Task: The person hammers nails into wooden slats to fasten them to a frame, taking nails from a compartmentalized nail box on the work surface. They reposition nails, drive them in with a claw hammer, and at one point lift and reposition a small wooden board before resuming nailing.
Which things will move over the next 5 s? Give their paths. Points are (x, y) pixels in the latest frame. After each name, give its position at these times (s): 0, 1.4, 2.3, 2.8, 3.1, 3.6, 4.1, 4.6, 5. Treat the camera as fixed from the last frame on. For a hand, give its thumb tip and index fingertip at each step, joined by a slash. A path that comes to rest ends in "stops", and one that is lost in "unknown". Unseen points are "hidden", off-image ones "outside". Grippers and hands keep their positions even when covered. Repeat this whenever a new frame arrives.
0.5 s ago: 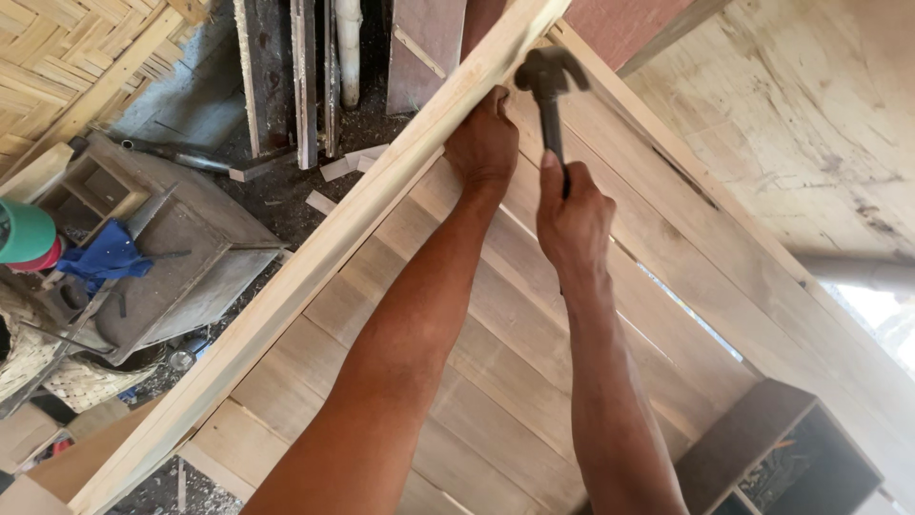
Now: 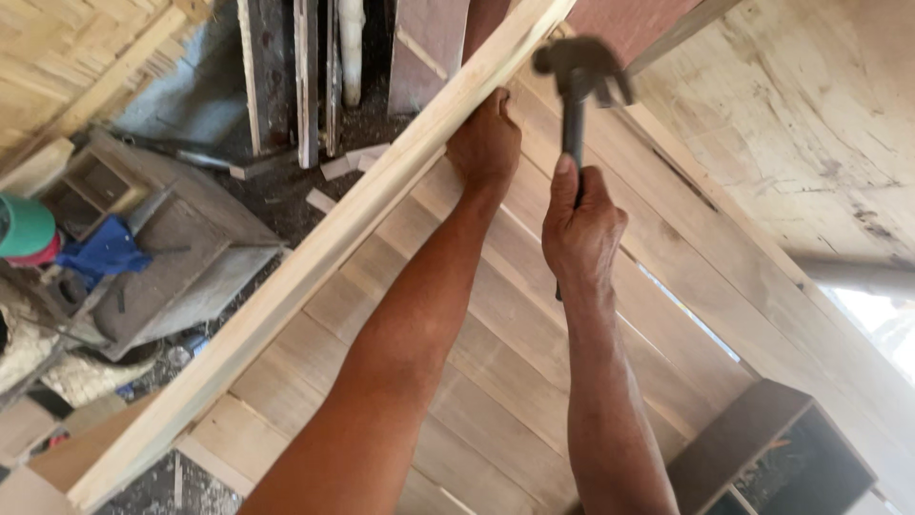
black claw hammer: (573, 122) (545, 447) (550, 439) (540, 358) (531, 313) (529, 301) (552, 171) (520, 167) (507, 181)
small metal nail: hidden hidden outside (500, 253) (457, 170) hidden hidden hidden hidden
left hand: (506, 97)/(505, 88) outside outside (512, 247)/(515, 236) (462, 156)/(466, 148) (467, 126)/(469, 117) (465, 129)/(467, 119) (465, 128)/(465, 118) (472, 132)/(469, 116)
right hand: (561, 160)/(562, 197) (534, 465)/(536, 478) (531, 458)/(540, 463) (529, 383)/(537, 400) (523, 336)/(532, 357) (523, 325)/(529, 349) (546, 211)/(554, 251) (516, 204)/(519, 237) (507, 219)/(514, 253)

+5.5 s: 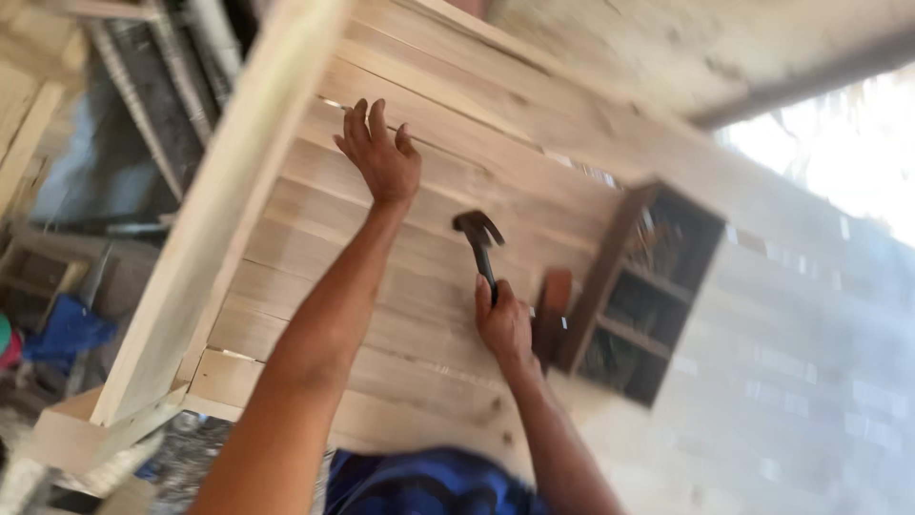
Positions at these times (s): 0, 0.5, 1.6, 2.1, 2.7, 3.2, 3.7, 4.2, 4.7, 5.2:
black claw hammer: (483, 260) (482, 295) (483, 283) (457, 262) (382, 134) (345, 126) (354, 127) (386, 154) (482, 293) (475, 282)
small metal nail: hidden hidden (327, 178) (303, 115) (307, 118) hidden hidden hidden hidden hidden
left hand: (404, 122)/(380, 91) (611, 346)/(592, 354) (328, 171)/(329, 151) (300, 104)/(297, 100) (305, 104)/(306, 105) (303, 107)/(300, 100) (313, 114)/(307, 104) (306, 109)/(302, 102) (394, 167)/(380, 143) (594, 344)/(579, 349)
right hand: (479, 276)/(488, 295) (478, 311)/(488, 324) (475, 304)/(491, 319) (451, 282)/(473, 299) (392, 163)/(407, 196) (355, 147)/(378, 172) (364, 151)/(384, 172) (392, 178)/(409, 202) (481, 308)/(491, 322) (473, 301)/(479, 317)

